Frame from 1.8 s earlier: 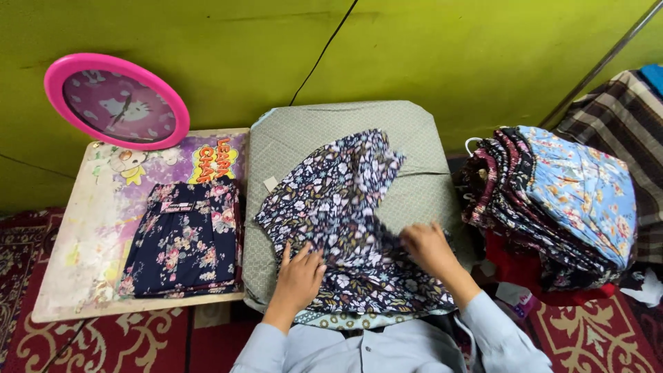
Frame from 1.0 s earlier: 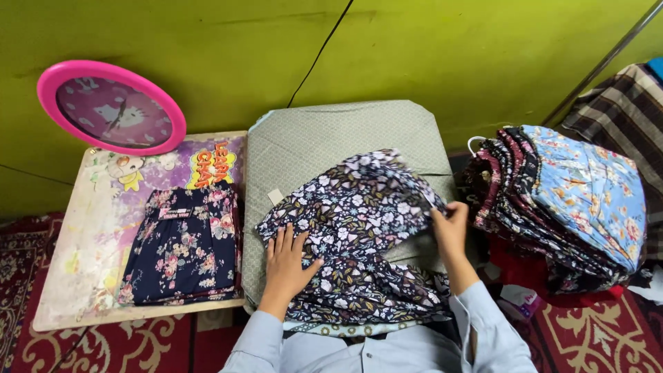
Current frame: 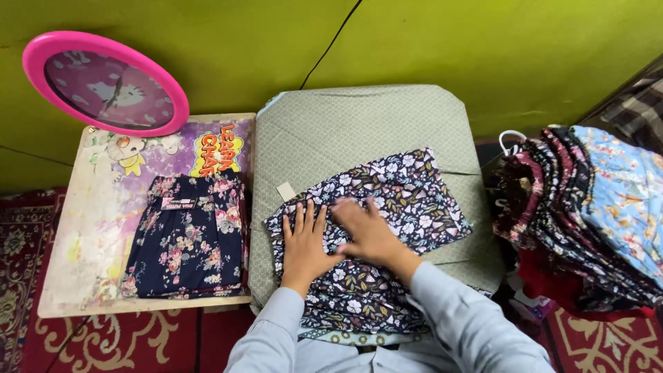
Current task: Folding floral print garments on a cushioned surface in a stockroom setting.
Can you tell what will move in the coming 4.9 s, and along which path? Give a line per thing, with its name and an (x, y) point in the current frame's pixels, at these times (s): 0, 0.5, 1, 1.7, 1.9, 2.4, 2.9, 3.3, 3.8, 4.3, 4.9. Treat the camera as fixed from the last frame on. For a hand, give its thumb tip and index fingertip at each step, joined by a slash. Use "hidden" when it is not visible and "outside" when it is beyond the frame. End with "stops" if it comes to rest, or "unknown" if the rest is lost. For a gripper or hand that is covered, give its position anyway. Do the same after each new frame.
dark shorts with white floral and leaf print: (360, 243) (362, 249) (366, 284) (374, 170) (361, 206) (365, 230) stops
left hand: (346, 253)/(324, 207) (344, 244)/(322, 206) (280, 254)/(296, 238) (277, 224)/(290, 211) (295, 270)/(304, 264) (280, 318)/(282, 315) (324, 264)/(326, 254) (318, 258)/(315, 258) (312, 247)/(313, 245) (312, 247)/(308, 244) (307, 253)/(302, 245)
right hand: (332, 255)/(332, 208) (403, 169)/(406, 160) (423, 318)/(427, 291) (491, 210)/(487, 198) (460, 260)/(455, 255) (475, 303)/(475, 287) (452, 266)/(452, 256) (462, 266)/(463, 259) (474, 266)/(470, 260) (472, 270)/(469, 265) (478, 265)/(471, 259)

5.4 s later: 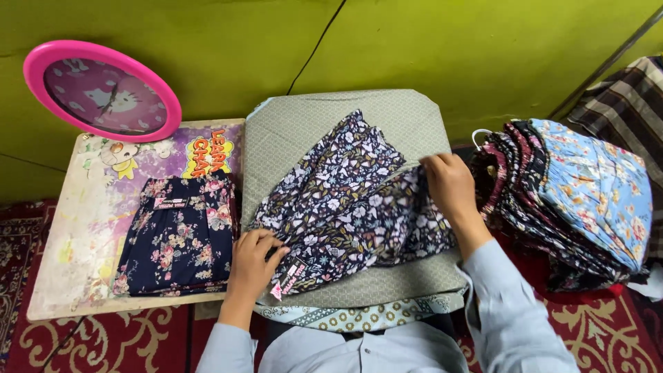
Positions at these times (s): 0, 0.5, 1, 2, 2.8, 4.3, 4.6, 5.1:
dark shorts with white floral and leaf print: (347, 216) (333, 208) (341, 211) (359, 203) (353, 231) stops
left hand: (287, 251)/(280, 248) (285, 258)/(279, 251) (266, 251)/(261, 244) (276, 242)/(277, 240) (312, 257)/(309, 235) (320, 245)/(298, 209) (315, 243)/(298, 209) (273, 229)/(263, 198)
right hand: (426, 163)/(424, 163) (368, 150)/(366, 151) (414, 154)/(402, 147) (444, 226)/(444, 229) (376, 242)/(379, 225) (399, 273)/(400, 229) (436, 269)/(433, 261) (325, 242)/(317, 237)

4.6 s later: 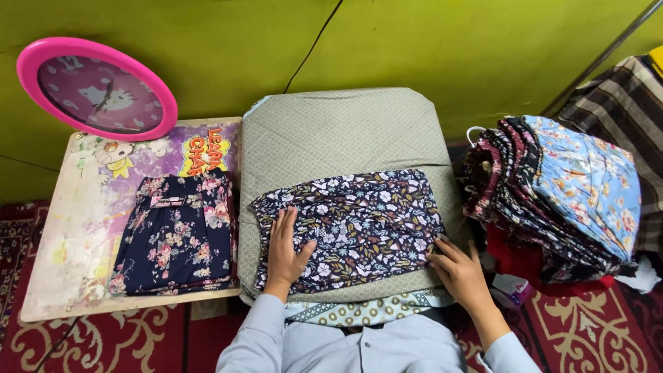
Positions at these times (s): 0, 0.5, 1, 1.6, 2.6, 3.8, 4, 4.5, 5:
left hand: (313, 242)/(294, 208) (270, 228)/(259, 197) (294, 191)/(294, 170) (289, 195)/(290, 185) (327, 230)/(311, 204) (261, 228)/(261, 209) (239, 241)/(239, 222) (264, 242)/(260, 220) (324, 267)/(317, 220)
right hand: (432, 265)/(429, 258) (323, 241)/(315, 235) (400, 194)/(392, 184) (401, 175)/(400, 167) (340, 228)/(347, 187) (291, 311)/(278, 265) (295, 287)/(276, 265) (469, 233)/(453, 215) (316, 263)/(323, 226)

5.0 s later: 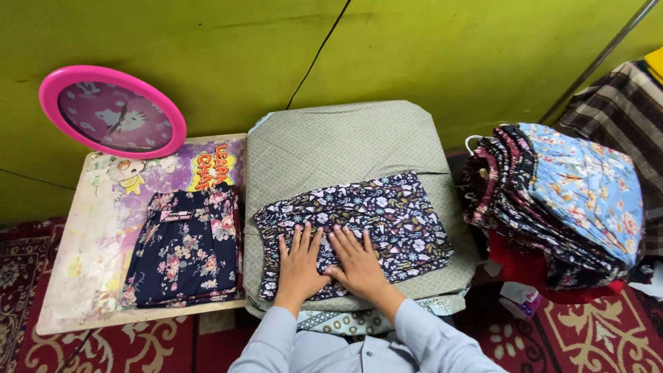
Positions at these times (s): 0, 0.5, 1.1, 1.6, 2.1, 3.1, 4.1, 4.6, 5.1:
left hand: (329, 275)/(322, 229) (344, 272)/(324, 229) (341, 270)/(321, 229) (299, 297)/(300, 284) (279, 270)/(291, 259) (328, 259)/(321, 226) (333, 259)/(322, 228) (331, 258)/(319, 226) (321, 256)/(304, 220)
right hand: (322, 271)/(328, 235) (338, 259)/(351, 219) (369, 217)/(388, 186) (395, 279)/(402, 243) (436, 261)/(420, 251) (320, 290)/(324, 245) (389, 210)/(406, 186) (379, 288)/(376, 247) (441, 259)/(442, 259)

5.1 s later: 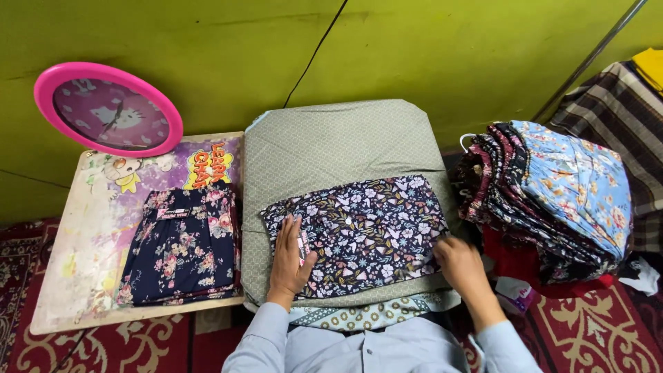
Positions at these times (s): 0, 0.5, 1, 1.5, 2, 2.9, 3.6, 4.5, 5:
left hand: (317, 253)/(300, 217) (303, 240)/(280, 208) (329, 259)/(313, 225) (329, 258)/(313, 225) (326, 254)/(310, 224) (296, 247)/(274, 219) (334, 275)/(318, 225) (338, 272)/(321, 224) (317, 302)/(310, 262)
right hand: (435, 256)/(437, 255) (323, 276)/(321, 246) (387, 233)/(408, 209) (379, 206)/(398, 182) (399, 256)/(419, 226) (353, 240)/(350, 259) (314, 288)/(321, 241) (376, 201)/(389, 175) (397, 270)/(402, 233)

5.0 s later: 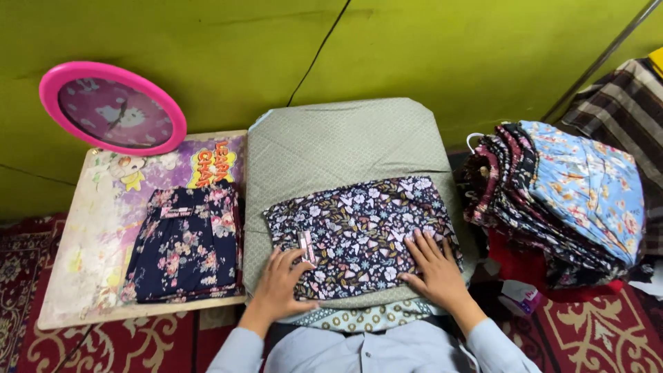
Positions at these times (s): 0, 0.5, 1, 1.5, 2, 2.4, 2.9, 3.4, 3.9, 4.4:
dark shorts with white floral and leaf print: (362, 236) (365, 234) (364, 272) (358, 236) (358, 238) (360, 235) (354, 238) (354, 237) stops
left hand: (319, 307)/(312, 267) (286, 287)/(291, 277) (248, 242)/(252, 233) (328, 251)/(314, 224) (329, 258)/(312, 230) (329, 258)/(313, 230) (324, 252)/(312, 229) (309, 253)/(306, 227) (310, 249)/(309, 228) (319, 248)/(316, 229)
right hand: (401, 276)/(406, 239) (380, 293)/(382, 255) (485, 228)/(481, 214) (315, 272)/(323, 236) (389, 244)/(408, 213) (345, 238)/(351, 203) (399, 254)/(404, 219) (436, 270)/(435, 264) (436, 273)/(438, 265) (433, 259)/(432, 254)

